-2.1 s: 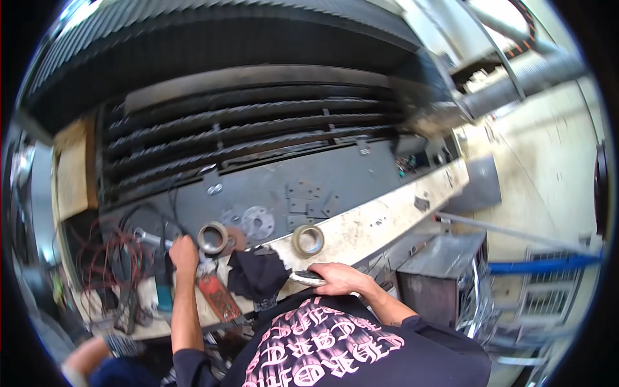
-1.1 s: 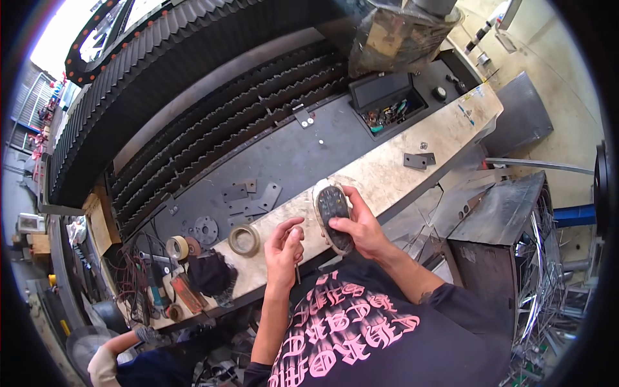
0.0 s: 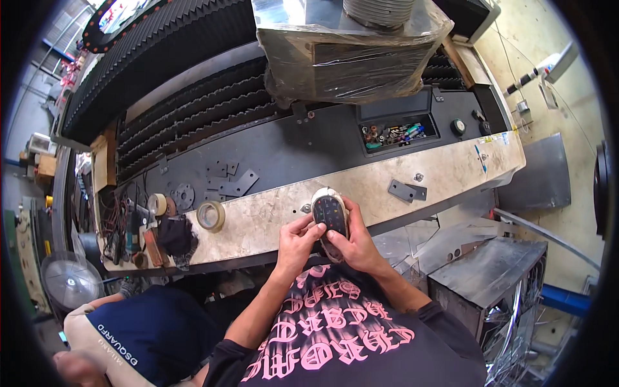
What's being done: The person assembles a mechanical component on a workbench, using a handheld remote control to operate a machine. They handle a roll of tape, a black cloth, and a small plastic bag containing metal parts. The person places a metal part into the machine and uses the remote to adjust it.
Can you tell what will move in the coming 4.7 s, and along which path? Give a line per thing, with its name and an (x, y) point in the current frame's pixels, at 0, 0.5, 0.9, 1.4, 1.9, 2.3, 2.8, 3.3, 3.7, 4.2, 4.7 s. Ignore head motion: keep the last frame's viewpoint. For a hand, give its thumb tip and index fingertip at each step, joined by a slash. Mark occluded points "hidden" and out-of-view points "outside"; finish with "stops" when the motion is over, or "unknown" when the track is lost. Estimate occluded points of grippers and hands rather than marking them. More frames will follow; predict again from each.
oval remote control with dark keypad: (331, 223) (299, 214) (288, 209) (286, 208) (271, 210) (248, 228) (249, 231) (245, 227) (232, 236) (232, 233) (239, 285)
curved metal hood door with window and plastic wrap: (348, 70) (348, 70) (348, 70) (348, 70) (348, 70) (348, 70) (348, 70) (348, 70) (348, 70) (181, 173) (169, 249)
left hand: (323, 224)/(324, 212) (295, 217)/(298, 209) (282, 211)/(286, 204) (282, 211)/(287, 204) (266, 213)/(273, 211) (244, 226)/(249, 233) (243, 231)/(247, 236) (239, 228)/(242, 234) (228, 237)/(232, 242) (227, 236)/(231, 239) (238, 288)/(243, 291)
right hand: (331, 233)/(337, 198) (306, 229)/(304, 190) (296, 218)/(294, 183) (293, 215)/(291, 184) (282, 202)/(278, 181) (283, 110)/(274, 80) (275, 74)/(275, 75) (275, 103)/(290, 108) (290, 105)/(297, 106) (260, 121)/(267, 99) (255, 265)/(251, 260)

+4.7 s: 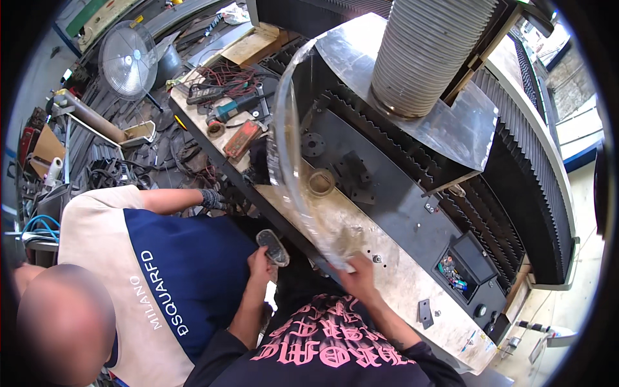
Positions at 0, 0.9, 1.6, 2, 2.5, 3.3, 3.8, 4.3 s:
oval remote control with dark keypad: (273, 248) hidden (305, 216) (300, 210) (305, 208) stops
curved metal hood door with window and plastic wrap: (295, 179) (239, 128) (232, 92) stops
black cloth: (261, 160) (261, 160) (261, 160) (269, 156) (344, 153) (396, 136) (388, 135) (391, 136)
left hand: (266, 246)/(266, 252) (270, 261)/(272, 262) (301, 217)/(299, 219) (309, 212)/(302, 204) (269, 170)/(267, 167) (277, 151)/(275, 149) stops
right hand: (336, 265)/(338, 258) (195, 220)/(196, 207) (315, 219)/(322, 216) (273, 169)/(267, 150) (375, 150)/(372, 141) (419, 123)/(411, 120) (403, 138)/(401, 128) (414, 126)/(406, 119)

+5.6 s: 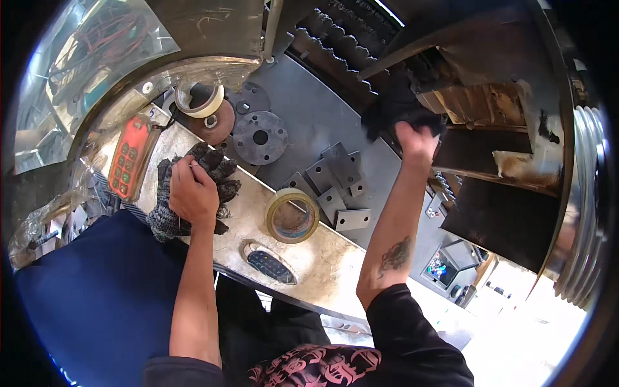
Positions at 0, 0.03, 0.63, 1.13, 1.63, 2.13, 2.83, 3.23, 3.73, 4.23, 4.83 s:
black cloth: (399, 111) (408, 111) (381, 244) (361, 274) (360, 260) stops
roll of clear packing tape: (292, 215) (292, 215) (292, 215) (292, 215) (299, 216) (383, 335) (378, 339) (347, 330) (342, 322) (345, 324) (333, 291)
left hand: (193, 162)/(191, 159) (192, 162)/(191, 159) (197, 160)/(194, 156) (234, 194)/(234, 184) (249, 220)/(243, 204) (376, 322)/(379, 289) (366, 307)/(361, 298) (344, 299)/(330, 304) (343, 295)/(326, 304) (345, 297)/(333, 302) (341, 281)/(328, 276)
right hand: (426, 112)/(418, 98) (417, 116)/(413, 102) (394, 252)/(398, 238) (325, 274)/(333, 256) (296, 238)/(305, 223) (388, 339)/(385, 321) (395, 345)/(399, 333) (375, 328)/(372, 321) (368, 319)/(370, 314) (380, 315)/(380, 309) (427, 261)/(431, 258)

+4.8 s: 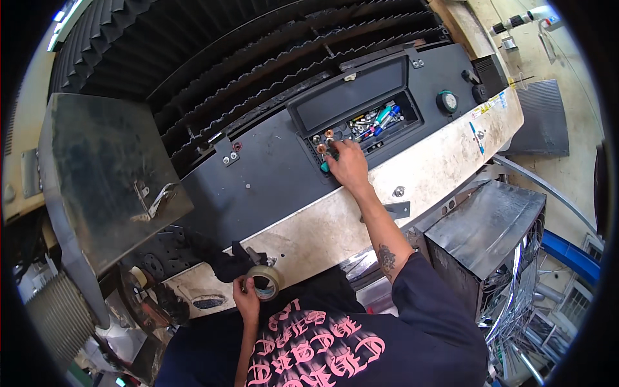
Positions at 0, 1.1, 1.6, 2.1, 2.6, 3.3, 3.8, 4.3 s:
roll of clear packing tape: (262, 283) (258, 285) (264, 297) (273, 314) (264, 280) (263, 272) stops
small copper nozzle: (330, 142) (319, 207) (287, 311) (282, 275) (364, 162) hidden hidden hidden
left hand: (250, 277)/(248, 278) (241, 274)/(232, 265) (288, 339)/(259, 335) (287, 308)/(270, 295) (271, 281)/(262, 266) (267, 269)/(261, 256) stops
right hand: (329, 157)/(332, 147) (328, 205)/(314, 199) (309, 306)/(269, 305) (294, 269)/(288, 266) (366, 161)/(368, 162) (339, 147)/(341, 146) (334, 147)/(338, 139) (333, 143)/(338, 131)

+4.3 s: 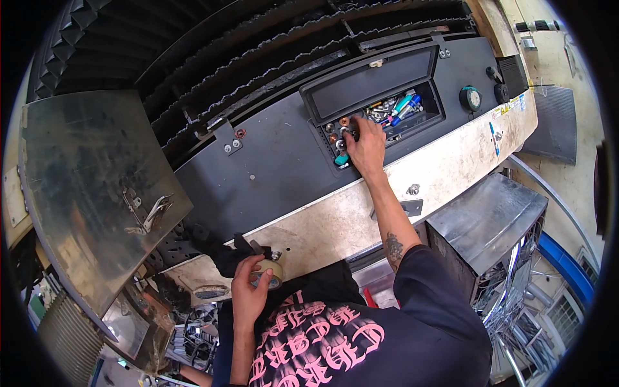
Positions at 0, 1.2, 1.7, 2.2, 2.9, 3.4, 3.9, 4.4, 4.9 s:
roll of clear packing tape: (268, 274) (267, 274) (268, 274) (267, 274) (269, 276) (262, 281) (262, 281) (267, 284) (242, 366)
teal pen: (341, 159) (344, 160) (370, 155) (360, 160) stops
left hand: (270, 272)/(263, 258) (264, 270)/(258, 258) (262, 272)/(256, 261) (256, 268)/(250, 258) (259, 265)/(252, 255) (248, 292)/(241, 285) (230, 295)/(229, 291) (227, 295)/(226, 287) (259, 364)/(254, 350)
right hand: (347, 134)/(353, 121) (350, 165)/(349, 148) (373, 151)/(375, 155) (395, 116)/(408, 101) (380, 126)/(392, 113) (295, 204)/(293, 190) (233, 267)/(227, 253) (280, 269)/(271, 259) (256, 353)/(240, 361)

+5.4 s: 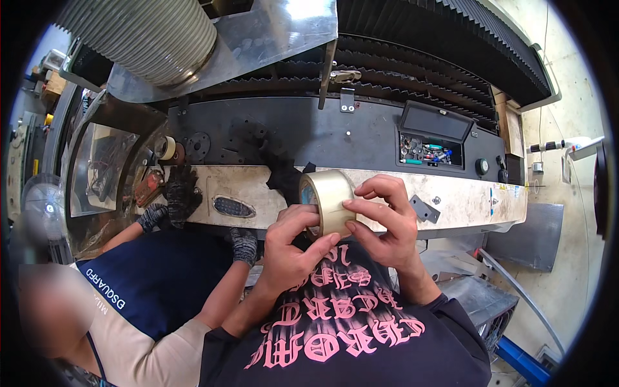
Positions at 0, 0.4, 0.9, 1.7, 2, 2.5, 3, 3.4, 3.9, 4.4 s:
roll of clear packing tape: (326, 203) (322, 204) (308, 214) (302, 222) (307, 225) (296, 221) (292, 222) (301, 225) (302, 218) (313, 216)
left hand: (334, 238)/(327, 223) (331, 233)/(323, 220) (328, 236)/(317, 226) (325, 242)/(312, 235) (330, 241)/(318, 235) (323, 233)/(308, 231) (319, 236)/(306, 232) (325, 242)/(312, 237) (323, 233)/(311, 223) (334, 240)/(320, 215)
right hand: (353, 223)/(351, 203) (347, 221)/(350, 203) (346, 217)/(347, 209) (338, 228)/(343, 217) (345, 232)/(351, 220) (333, 222)/(328, 209) (327, 223)/(333, 214) (336, 233)/(339, 219) (326, 217)/(320, 203) (332, 196)/(335, 189)

